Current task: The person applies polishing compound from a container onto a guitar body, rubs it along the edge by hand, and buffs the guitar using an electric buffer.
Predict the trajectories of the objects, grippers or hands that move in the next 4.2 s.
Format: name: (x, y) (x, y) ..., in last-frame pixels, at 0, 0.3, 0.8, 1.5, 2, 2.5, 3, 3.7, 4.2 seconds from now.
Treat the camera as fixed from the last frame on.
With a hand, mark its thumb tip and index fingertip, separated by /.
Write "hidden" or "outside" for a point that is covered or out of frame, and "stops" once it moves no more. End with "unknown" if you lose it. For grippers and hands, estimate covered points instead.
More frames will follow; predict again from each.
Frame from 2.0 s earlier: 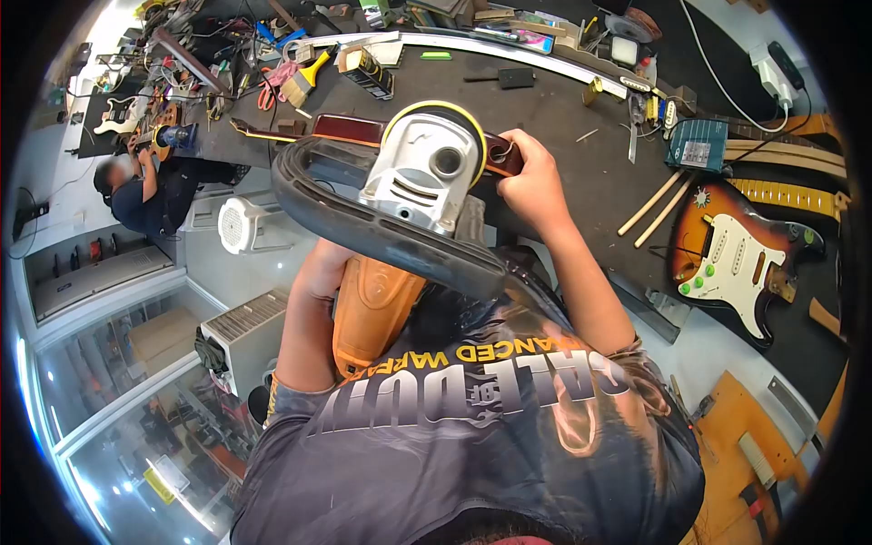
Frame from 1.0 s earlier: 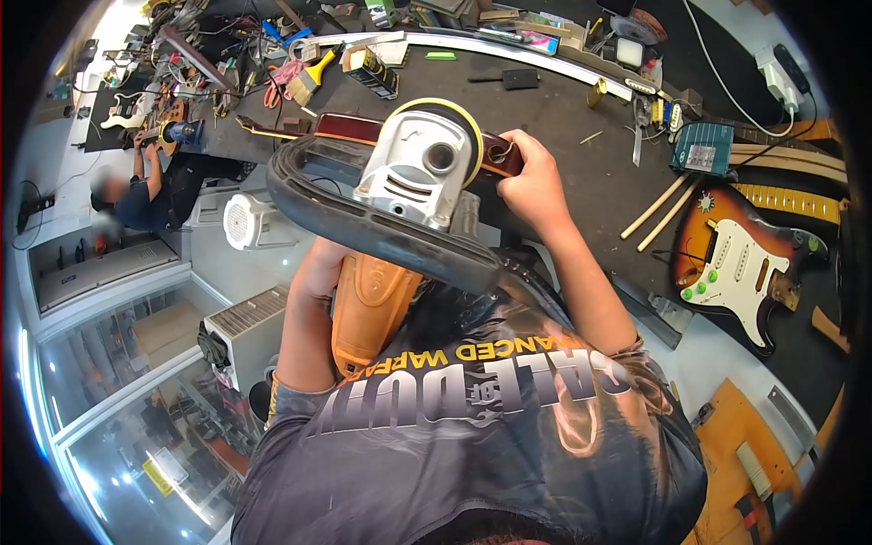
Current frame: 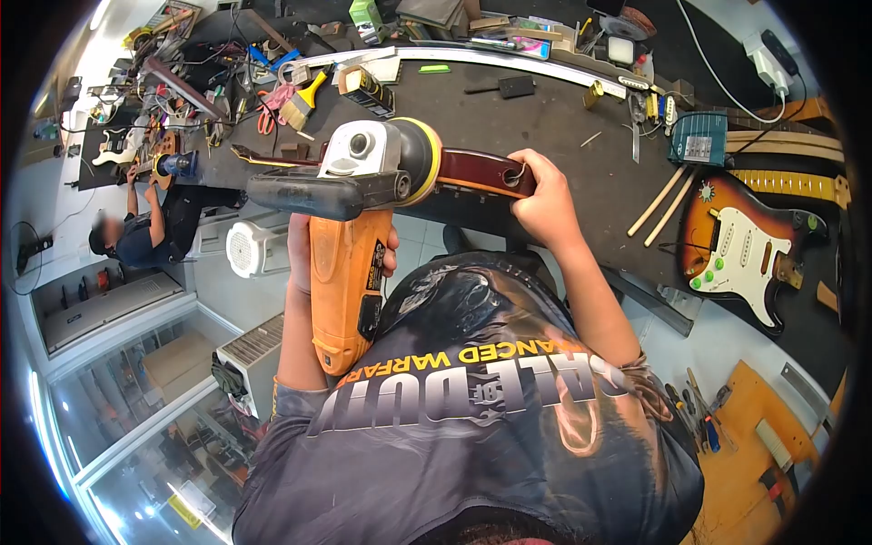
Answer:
orange electric buffer: (352, 226) (376, 228) (361, 232) (398, 238) (410, 242) (436, 252) (431, 258) (426, 261) (377, 251)
dark red electric guitar: (461, 169) (490, 174) (468, 175) (492, 187) (480, 187) (491, 186) (496, 185) (506, 180) (465, 170)
left hand: (283, 198)/(384, 202) (309, 193)/(415, 198) (294, 200)/(397, 204) (338, 199)/(427, 200) (353, 231)/(425, 209) (397, 253)/(428, 219) (385, 253)/(410, 225) (385, 254)/(398, 222) (311, 229)/(406, 223)

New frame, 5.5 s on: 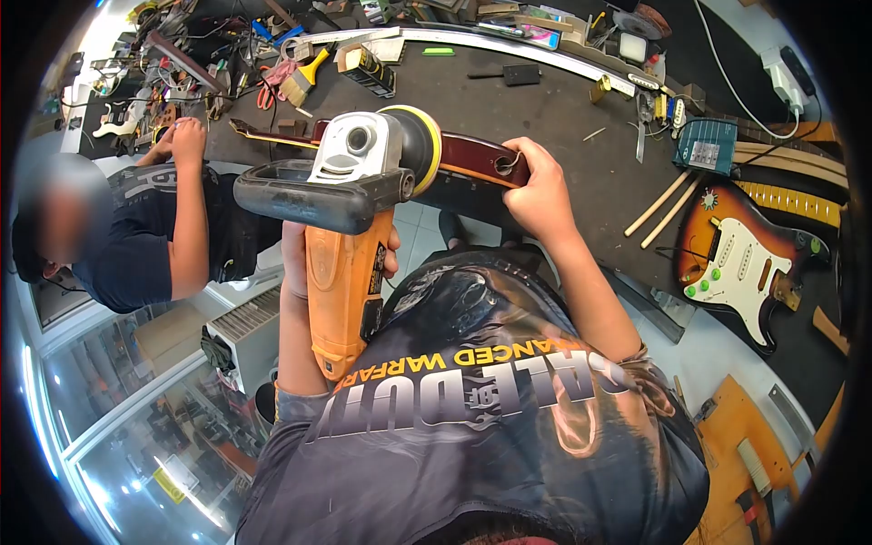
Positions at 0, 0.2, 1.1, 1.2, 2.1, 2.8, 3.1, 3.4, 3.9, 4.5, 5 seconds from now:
orange electric buffer: (349, 229) (358, 233) (406, 245) (392, 245) (380, 250) (224, 287) (179, 266) (233, 229) (294, 214) (319, 204) (331, 195)
dark red electric guitar: (461, 155) (470, 157) (502, 169) (501, 169) (489, 154) (424, 143) (413, 144) (426, 145) (452, 148) (453, 147) (461, 151)
left hand: (284, 199)/(385, 195) (291, 206)/(397, 199) (352, 237)/(392, 197) (342, 234)/(384, 196) (342, 257)/(353, 209) (218, 293)/(220, 264) (151, 268)/(192, 235) (189, 221)/(268, 206) (252, 196)/(330, 195) (274, 179)/(360, 182) (271, 169)/(374, 175)

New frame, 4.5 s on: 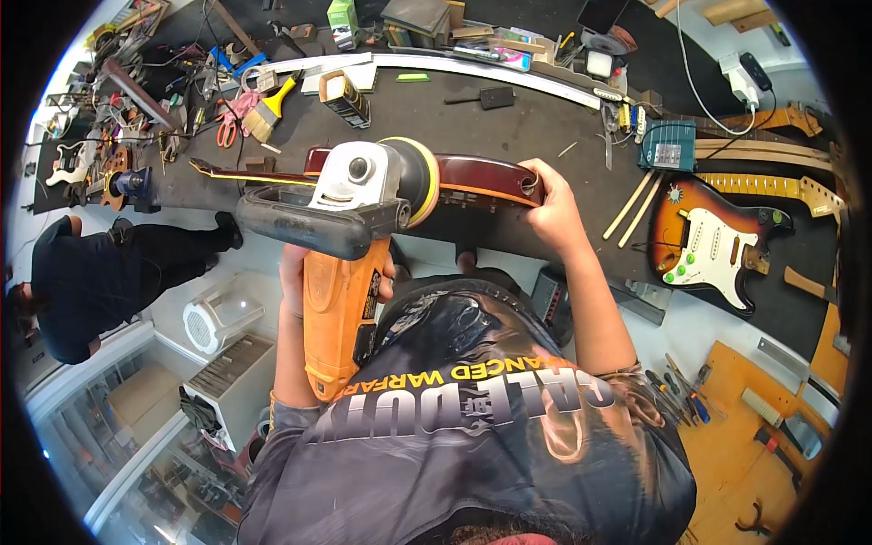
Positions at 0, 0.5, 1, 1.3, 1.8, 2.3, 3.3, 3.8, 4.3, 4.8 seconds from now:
orange electric buffer: (343, 251) (363, 240) (408, 249) (434, 261) (392, 247) (245, 261) (200, 265) (276, 263) (309, 261) (314, 261)
dark red electric guitar: (458, 177) (470, 182) (495, 188) (510, 190) (479, 193) (413, 176) (417, 172) (412, 176) (422, 188) (427, 196)
left hand: (290, 226)/(381, 222) (294, 215)/(400, 215) (349, 229)/(401, 209) (399, 261)/(408, 219) (331, 216)/(406, 205) (181, 276)/(278, 218) (166, 282)/(225, 255) (240, 293)/(276, 234) (275, 284)/(302, 236) (276, 281)/(301, 230)
right hand: (524, 220)/(515, 181) (527, 212)/(514, 182) (524, 208)/(513, 180) (523, 207)/(513, 181) (528, 215)/(515, 185) (525, 217)/(517, 173) (534, 211)/(530, 170) (530, 217)/(530, 174) (526, 219)/(522, 183) (522, 223)/(520, 189)

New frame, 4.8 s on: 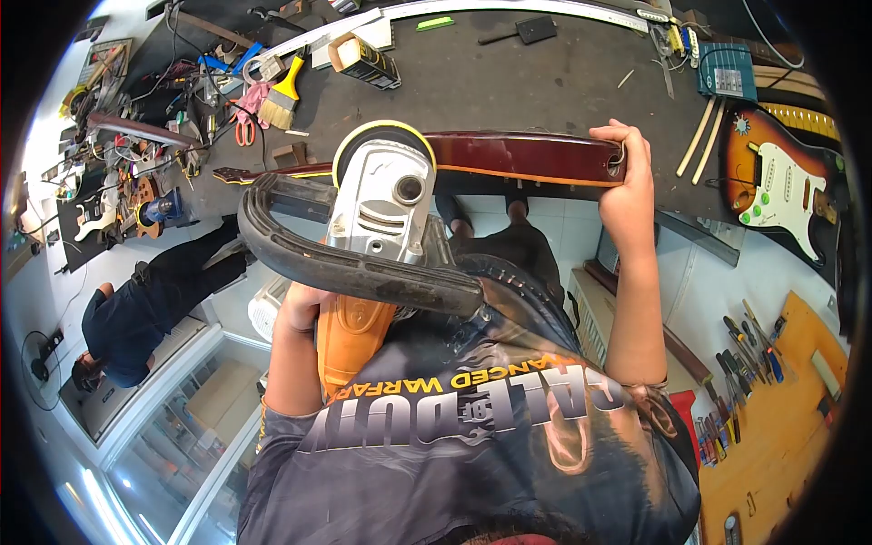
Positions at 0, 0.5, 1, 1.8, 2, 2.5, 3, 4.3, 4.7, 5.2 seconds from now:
orange electric buffer: (373, 256) (373, 255) (365, 261) (344, 286) (352, 286) (316, 291) (282, 301) (360, 294) (361, 285) (380, 280)
dark red electric guitar: (490, 155) (491, 153) (489, 142) (482, 120) (476, 121) (493, 118) (496, 115) (468, 147) stops
left hand: (333, 293)/(350, 221) (333, 291)/(353, 226) (318, 290)/(376, 233) (302, 316)/(353, 240) (313, 320)/(368, 245) (271, 320)/(339, 250) (249, 322)/(300, 254) (367, 323)/(367, 278) (369, 333)/(365, 279) (395, 335)/(371, 288)
right hand: (604, 175)/(599, 136) (600, 170)/(597, 133) (611, 168)/(599, 130) (614, 150)/(603, 117) (612, 151)/(600, 116) (613, 147)/(601, 109) (617, 153)/(612, 99) (453, 338)/(323, 341) (431, 336)/(339, 345) (443, 335)/(369, 344)

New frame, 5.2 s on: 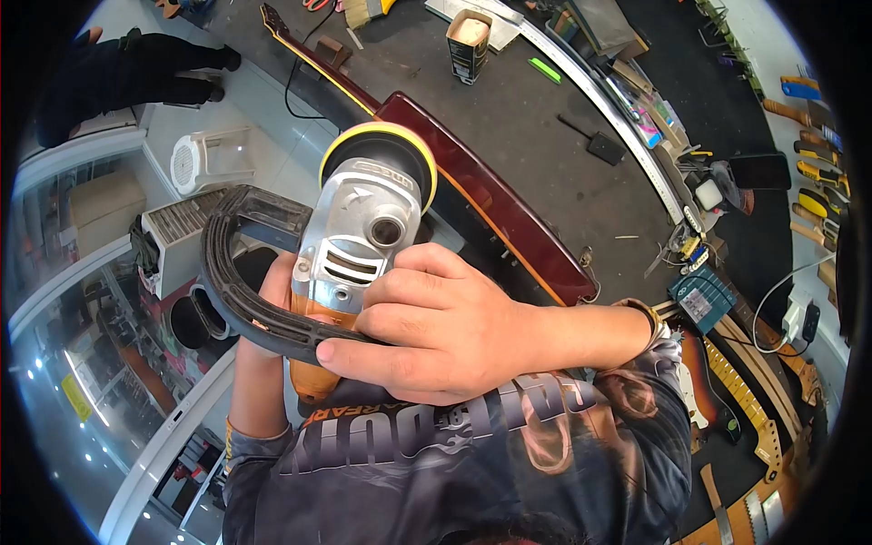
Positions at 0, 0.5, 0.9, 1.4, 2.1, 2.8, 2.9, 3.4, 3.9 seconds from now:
orange electric buffer: (343, 267) (364, 261) (375, 239) (394, 226) (385, 234) (388, 236) (387, 236) (374, 238) (394, 245)
left hand: (319, 318)/(316, 247) (334, 312)/(329, 241) (336, 255)/(347, 223) (353, 240)/(369, 218) (339, 253)/(350, 220) (333, 243)/(351, 217) (335, 246)/(351, 219) (340, 261)/(347, 223) (348, 282)/(359, 224)
right hand: (375, 363)/(322, 348) (392, 395)/(358, 345) (391, 353)/(372, 284) (410, 323)/(375, 256) (396, 335)/(370, 260) (397, 334)/(380, 255) (398, 332)/(380, 256) (409, 331)/(367, 267) (415, 359)/(386, 289)

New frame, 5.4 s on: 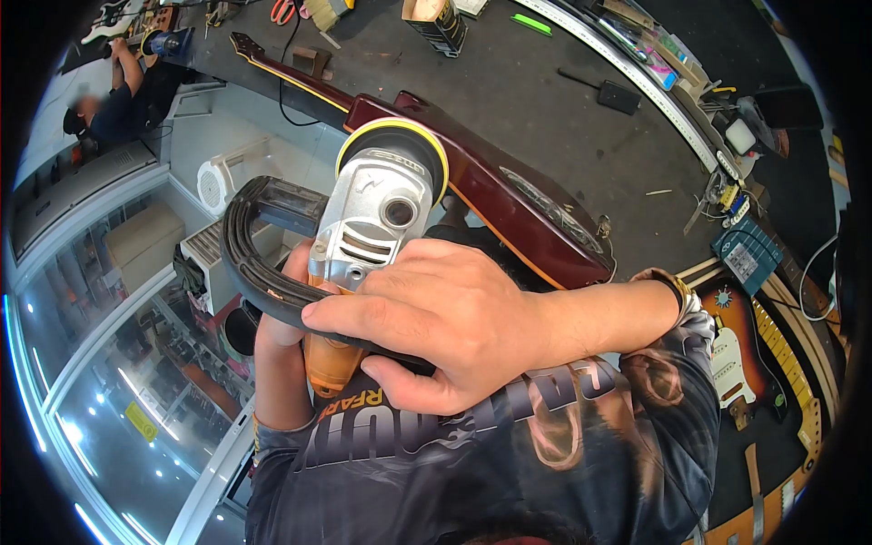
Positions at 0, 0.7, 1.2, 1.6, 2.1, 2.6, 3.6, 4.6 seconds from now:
orange electric buffer: (362, 251) (354, 246) (360, 246) (338, 259) (300, 262) (287, 244) (229, 166) (195, 179)
dark red electric guitar: (480, 183) (480, 183) (480, 183) (480, 183) (480, 183) (427, 155) (422, 155) (414, 161)
left hand: (332, 285)/(343, 229) (328, 277)/(338, 220) (333, 283)/(342, 217) (296, 296)/(317, 236) (273, 301)/(298, 248) (253, 284)/(289, 227) (195, 178)/(250, 133) (172, 192)/(213, 162)
right hand: (386, 352)/(314, 312) (378, 351)/(309, 304) (381, 351)/(312, 305) (379, 383)/(300, 349) (364, 367)/(291, 343) (502, 234)/(495, 156) (507, 242)/(554, 218) (498, 273)/(553, 290)

